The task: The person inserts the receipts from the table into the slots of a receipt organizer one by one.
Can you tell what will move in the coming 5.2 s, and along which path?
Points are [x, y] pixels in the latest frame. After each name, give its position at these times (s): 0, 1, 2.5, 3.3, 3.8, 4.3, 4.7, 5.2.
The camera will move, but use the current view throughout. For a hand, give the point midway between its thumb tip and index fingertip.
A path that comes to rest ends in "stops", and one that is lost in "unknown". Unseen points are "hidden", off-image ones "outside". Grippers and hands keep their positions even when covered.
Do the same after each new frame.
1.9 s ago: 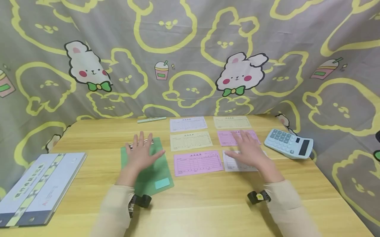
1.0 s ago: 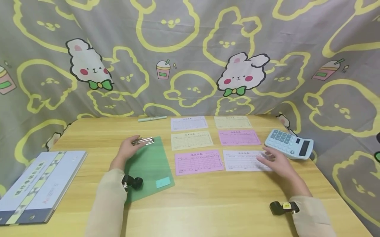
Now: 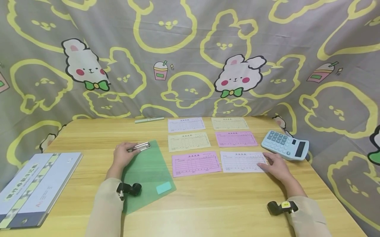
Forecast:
green clipboard: [147, 174] [147, 176] [148, 176] [148, 176] [148, 176] [148, 180] stops
white receipt: [244, 162] [243, 161] [246, 164] [241, 147] [197, 147] [167, 157] [152, 163] [143, 164]
right hand: [263, 159] [264, 161] [264, 161] [262, 144] [219, 141] [186, 150] [173, 156] [161, 160]

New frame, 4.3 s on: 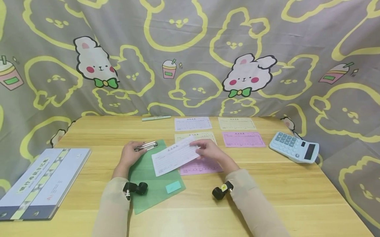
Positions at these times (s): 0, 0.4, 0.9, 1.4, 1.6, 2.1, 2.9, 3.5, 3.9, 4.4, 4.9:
white receipt: [176, 156] [161, 162] [152, 162] [151, 163] [151, 161] [151, 160] [151, 159] [151, 157] stops
right hand: [193, 149] [180, 155] [168, 159] [166, 159] [165, 158] [164, 160] [164, 159] [163, 157] stops

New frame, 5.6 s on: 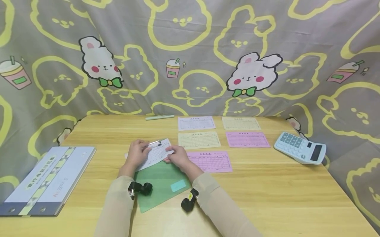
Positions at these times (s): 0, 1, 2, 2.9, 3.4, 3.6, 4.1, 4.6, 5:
pink receipt: [208, 162] [208, 162] [208, 162] [207, 162] [208, 163] [208, 162] [211, 161] [215, 157] [203, 150]
right hand: [166, 155] [189, 149] [229, 153] [225, 160] [225, 157] [224, 154] [226, 159] [231, 155] [221, 148]

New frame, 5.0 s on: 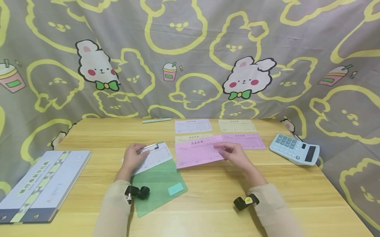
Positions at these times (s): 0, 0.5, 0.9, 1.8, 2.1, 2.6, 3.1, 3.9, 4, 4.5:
pink receipt: [200, 151] [175, 158] [162, 162] [153, 165] [153, 165] [152, 164] [152, 162] stops
right hand: [218, 150] [191, 153] [178, 157] [168, 159] [169, 160] [166, 159] [164, 158] [166, 164] stops

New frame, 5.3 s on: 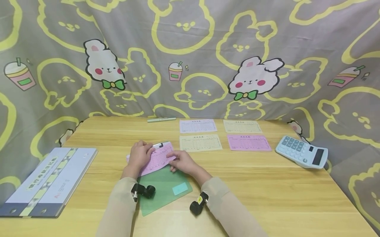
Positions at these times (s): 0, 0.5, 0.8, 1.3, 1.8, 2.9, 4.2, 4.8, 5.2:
right hand: [167, 161] [167, 159] [168, 158] [167, 158] [170, 154] [239, 135] [265, 143] [260, 143] [260, 143]

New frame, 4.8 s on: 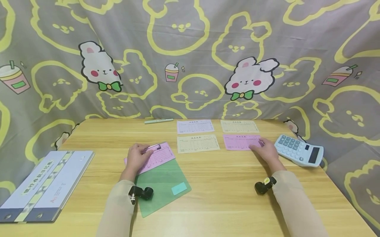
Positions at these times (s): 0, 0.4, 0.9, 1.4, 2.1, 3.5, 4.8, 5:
pink receipt: [243, 142] [242, 142] [242, 142] [242, 144] [242, 145] [242, 157] [228, 154] [215, 154]
right hand: [257, 143] [256, 143] [256, 145] [258, 143] [253, 141] [258, 152] [246, 155] [233, 155]

